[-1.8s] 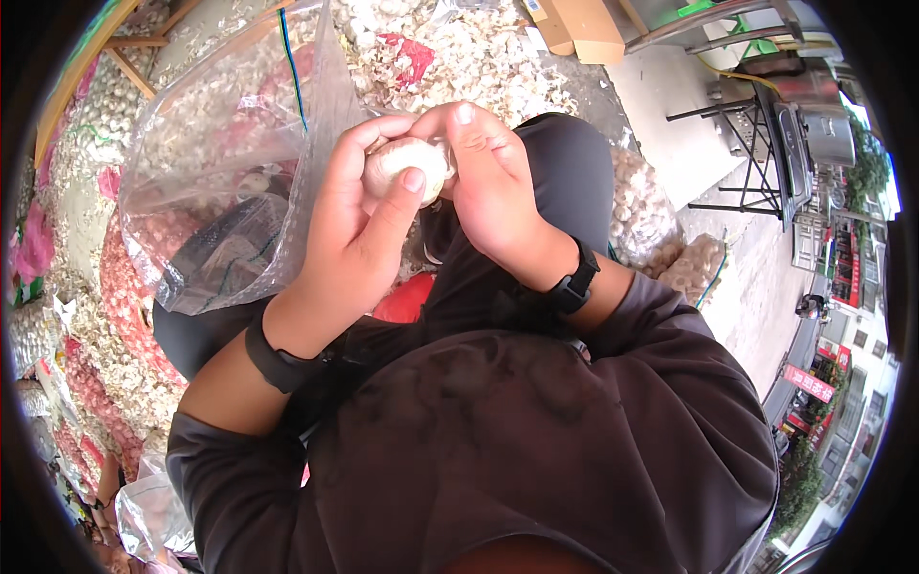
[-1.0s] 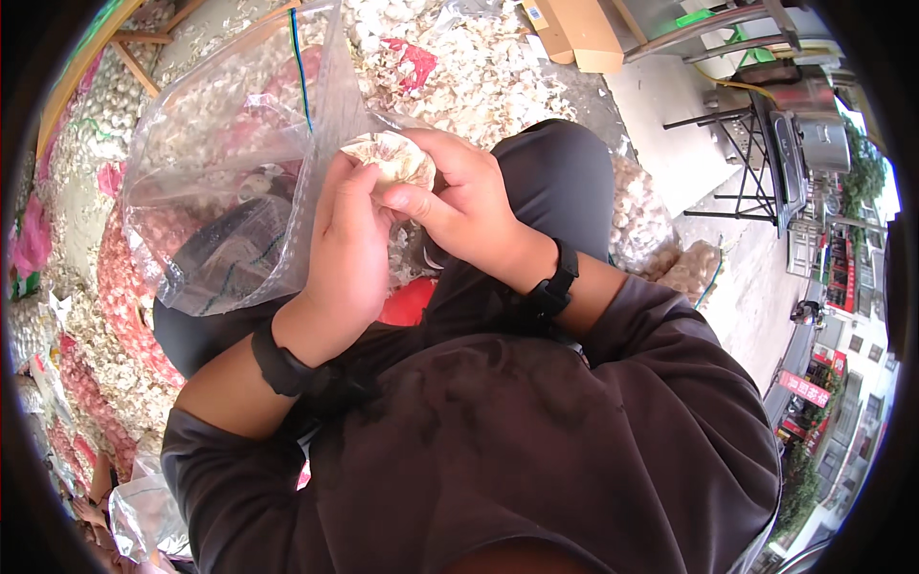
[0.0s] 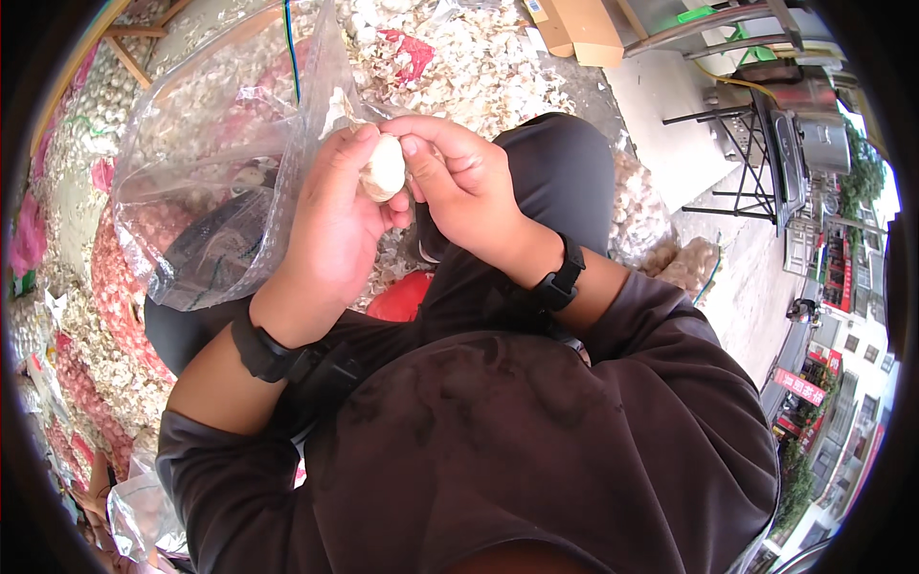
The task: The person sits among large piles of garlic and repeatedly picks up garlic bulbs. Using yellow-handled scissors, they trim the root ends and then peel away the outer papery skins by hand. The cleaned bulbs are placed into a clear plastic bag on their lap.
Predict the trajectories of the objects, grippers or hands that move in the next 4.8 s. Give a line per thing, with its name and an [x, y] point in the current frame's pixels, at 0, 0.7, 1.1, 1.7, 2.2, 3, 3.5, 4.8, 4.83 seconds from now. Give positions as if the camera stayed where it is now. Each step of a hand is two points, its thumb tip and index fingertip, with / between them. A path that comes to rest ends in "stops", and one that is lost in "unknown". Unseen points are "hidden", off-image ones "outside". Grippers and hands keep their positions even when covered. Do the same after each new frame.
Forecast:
white garlic bulb: [382, 168] [381, 196] [379, 203] [373, 190] [372, 192] [364, 186] [369, 169] [371, 188] [373, 190]
left hand: [357, 134]/[391, 144] [381, 173]/[362, 126] [364, 185]/[360, 129] [358, 164]/[352, 132] [364, 164]/[362, 139] [357, 156]/[360, 164] [352, 137]/[375, 136] [349, 144]/[391, 166] [350, 145]/[391, 167]
right hand: [404, 147]/[382, 139] [405, 144]/[395, 114] [382, 209]/[352, 160] [402, 177]/[374, 161] [416, 155]/[398, 130] [394, 177]/[373, 155] [398, 170]/[379, 149] [387, 187]/[365, 155] [386, 183]/[366, 157]

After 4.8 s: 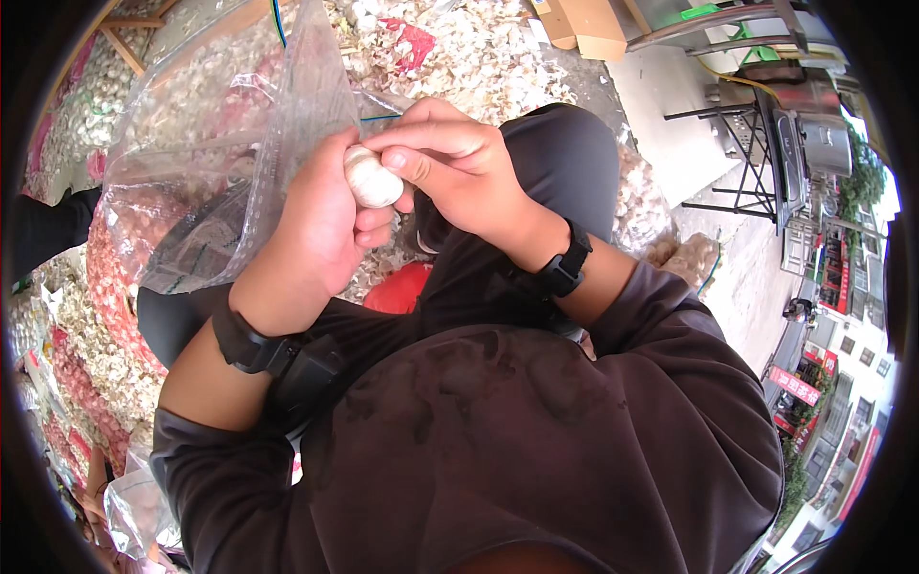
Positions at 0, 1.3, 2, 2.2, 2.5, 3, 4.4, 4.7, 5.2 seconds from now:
white garlic bulb: [373, 178] [365, 177] [103, 114] [233, 155] hidden hidden hidden hidden hidden
yellow and red handled scissors: hidden hidden hidden hidden hidden [621, 312] hidden [613, 326] [634, 251]
left hand: [349, 131]/[392, 155] [355, 126]/[383, 155] [140, 79]/[140, 61] [209, 131]/[208, 118] [273, 233]/[257, 211] [236, 228]/[244, 185] [213, 352]/[206, 343] [218, 356]/[212, 354] [190, 332]/[178, 322]
right hand: [387, 171]/[367, 144] [393, 160]/[378, 157] [423, 114]/[400, 95] [416, 121]/[394, 101] [425, 114]/[407, 95] [615, 174]/[615, 171] [620, 304]/[621, 290] [642, 311]/[639, 289] [680, 236]/[668, 167]

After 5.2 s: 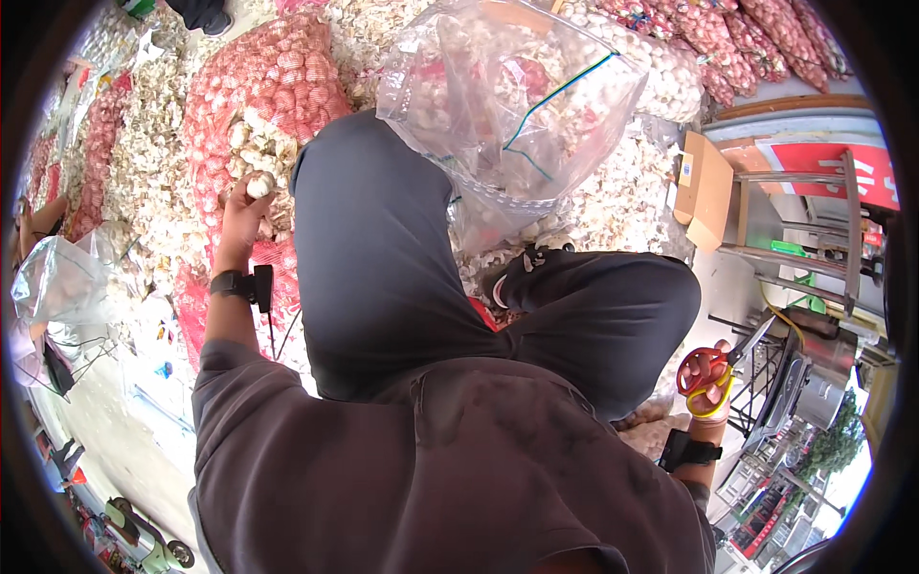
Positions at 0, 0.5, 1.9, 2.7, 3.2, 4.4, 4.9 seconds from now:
white garlic bulb: [260, 185] outside [649, 208] [648, 241] [653, 244] [630, 257] [620, 257]
yellow and red handled scissors: [717, 367] [783, 311] [759, 279] [642, 405] [687, 383] stops
left hand: [269, 194]/[264, 176] outside [647, 147]/[667, 186] [640, 271]/[669, 221] [648, 277]/[669, 212] [626, 300]/[635, 241] [620, 302]/[629, 248]
right hand: [709, 389]/[721, 346] [700, 305]/[750, 241] [723, 268]/[736, 268] [611, 407]/[611, 411] [636, 398]/[640, 401] [626, 291]/[646, 274] [621, 290]/[632, 285]

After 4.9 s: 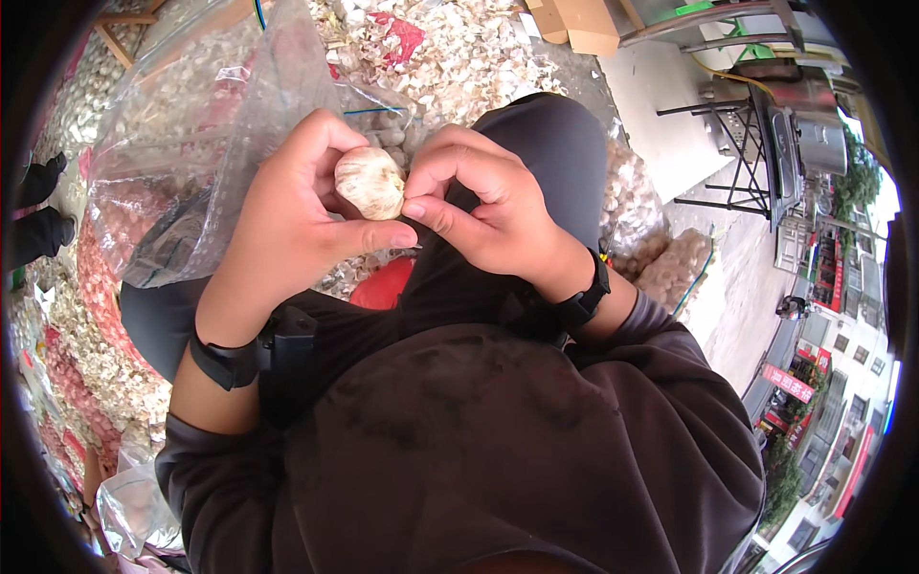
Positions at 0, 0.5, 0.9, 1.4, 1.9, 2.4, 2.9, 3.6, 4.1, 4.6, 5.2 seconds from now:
white garlic bulb: [369, 182] [373, 167] [381, 151] [408, 164] [422, 186] [437, 174] [406, 176] [397, 180] [366, 157] [390, 170] [376, 174]
left hand: [412, 232]/[372, 161] [410, 211]/[379, 135] [397, 192]/[388, 105] [421, 209]/[419, 115] [439, 221]/[434, 132] [400, 164]/[424, 131] [383, 171]/[403, 150] [426, 203]/[420, 156] [362, 134]/[407, 135] [372, 137]/[419, 163] [348, 126]/[411, 166]
right hand: [414, 210]/[414, 198] [418, 206]/[426, 192] [425, 177]/[433, 163] [411, 173]/[395, 155] [435, 149]/[407, 174] [469, 116]/[423, 164] [427, 135]/[418, 158] [412, 148]/[410, 152] [379, 209]/[387, 104] [396, 180]/[383, 137] [420, 155]/[405, 126]

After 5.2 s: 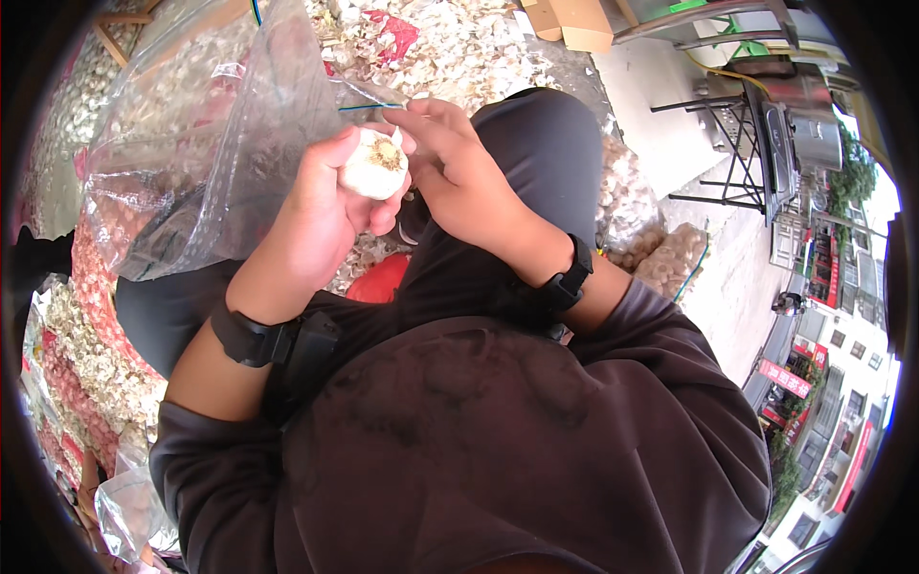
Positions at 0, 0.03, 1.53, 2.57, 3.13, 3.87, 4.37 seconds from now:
white garlic bulb: [373, 164] [372, 161] [370, 186] hidden hidden hidden hidden
left hand: [346, 116]/[408, 156] [345, 115]/[407, 155] [366, 130]/[386, 187] [151, 132]/[156, 107] [84, 140]/[101, 115] [123, 328]/[127, 323] [205, 345]/[199, 342]
right hand: [416, 147]/[401, 118] [414, 147]/[401, 114] [391, 192]/[397, 184] [388, 193]/[371, 167] [630, 152]/[624, 151] [595, 256]/[609, 249] [611, 224]/[624, 216]

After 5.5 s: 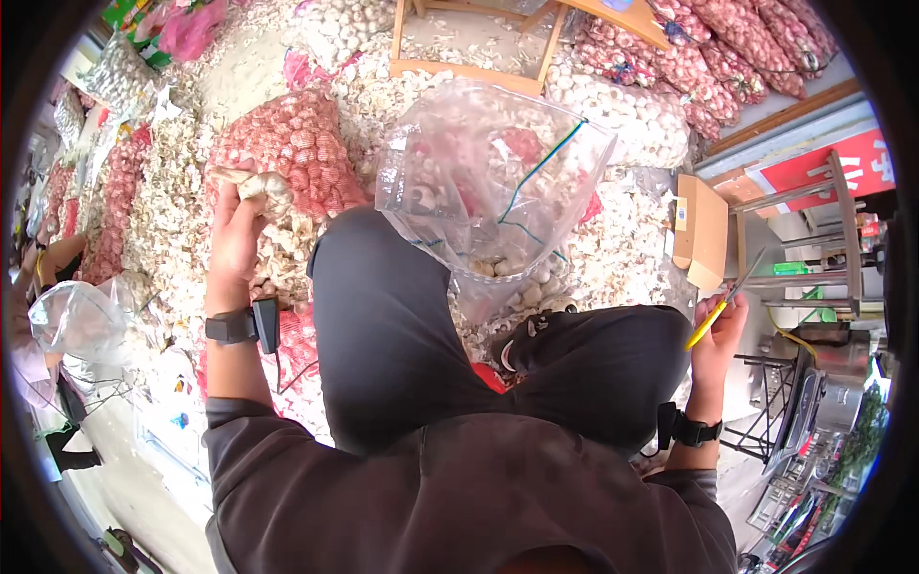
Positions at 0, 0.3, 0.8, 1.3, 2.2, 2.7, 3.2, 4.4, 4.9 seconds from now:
garlic bulb with long dry stalk: [267, 189] [463, 115] [589, 263] [593, 281] [597, 257] [588, 253] [592, 269] [586, 309] [586, 286]
yellow and red handled scissors: [721, 304] [723, 332] [678, 349] [665, 340] [653, 332] [637, 329] [629, 329] [683, 325] [715, 320]
left hand: [260, 200]/[258, 168] [421, 99]/[448, 26] [577, 285]/[589, 169] [595, 274]/[607, 192] [613, 256]/[609, 244] [604, 268]/[597, 235] [598, 288]/[598, 237] [608, 282]/[601, 291] [603, 300]/[598, 275]
right hand: [698, 308]/[725, 286] [651, 318]/[698, 274] [592, 354]/[631, 295] [606, 336]/[625, 292] [594, 328]/[599, 317] [577, 323]/[591, 297] [573, 321]/[581, 320] [615, 305]/[635, 286] [693, 284]/[684, 279]

